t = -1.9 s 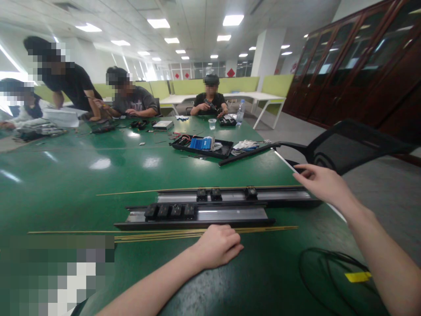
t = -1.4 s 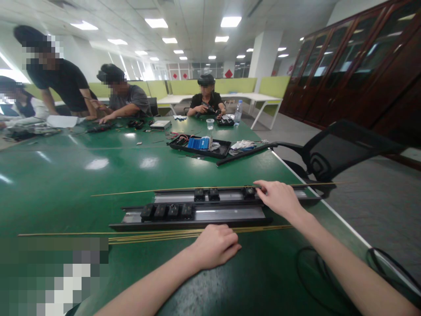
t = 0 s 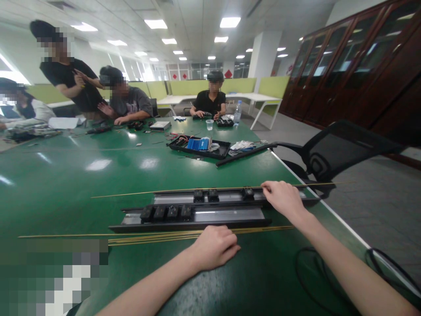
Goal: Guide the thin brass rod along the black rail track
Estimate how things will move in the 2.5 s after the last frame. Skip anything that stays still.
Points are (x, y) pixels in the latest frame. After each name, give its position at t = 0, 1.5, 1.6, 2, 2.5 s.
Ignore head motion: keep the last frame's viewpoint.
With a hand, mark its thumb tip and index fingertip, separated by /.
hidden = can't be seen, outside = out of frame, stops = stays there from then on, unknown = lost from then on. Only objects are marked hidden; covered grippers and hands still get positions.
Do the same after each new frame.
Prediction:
right hand: (266, 187)/(263, 188) (287, 186)/(288, 187) (291, 186)/(292, 187) (304, 189)/(303, 188) (316, 189)/(318, 186)

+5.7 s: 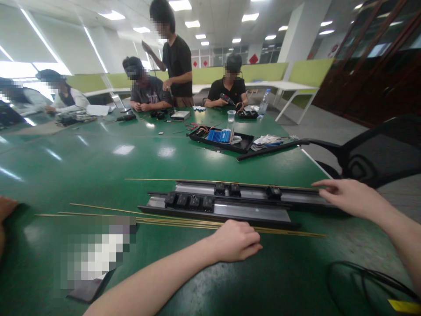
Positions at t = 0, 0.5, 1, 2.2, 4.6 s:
right hand: (319, 189)/(316, 186) (292, 190)/(289, 189) (284, 189)/(279, 186) (299, 188)/(298, 190) (362, 192)/(366, 192)

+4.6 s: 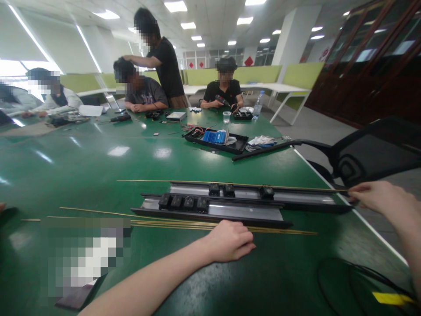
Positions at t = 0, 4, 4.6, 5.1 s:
right hand: (350, 190)/(353, 191) (371, 183)/(379, 179) (288, 186)/(284, 181) (279, 191)/(276, 188)

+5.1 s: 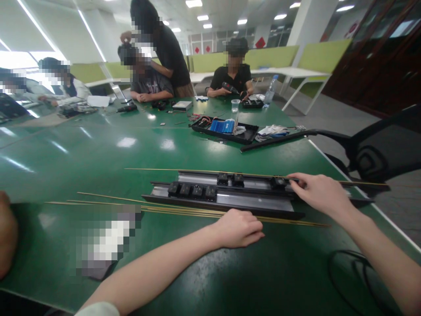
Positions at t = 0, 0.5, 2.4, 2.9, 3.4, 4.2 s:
right hand: (292, 181)/(289, 179) (295, 179)/(292, 179) (347, 183)/(350, 183) (359, 182)/(366, 181) unknown

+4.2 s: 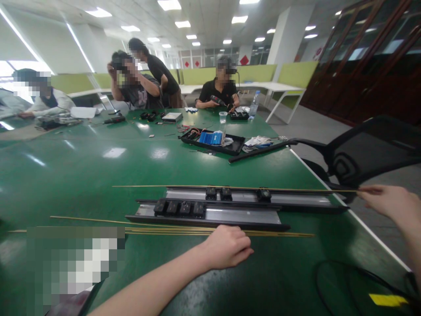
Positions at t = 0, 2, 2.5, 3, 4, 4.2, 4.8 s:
right hand: (354, 189)/(362, 190) (372, 188)/(387, 190) (375, 188)/(395, 189) unknown

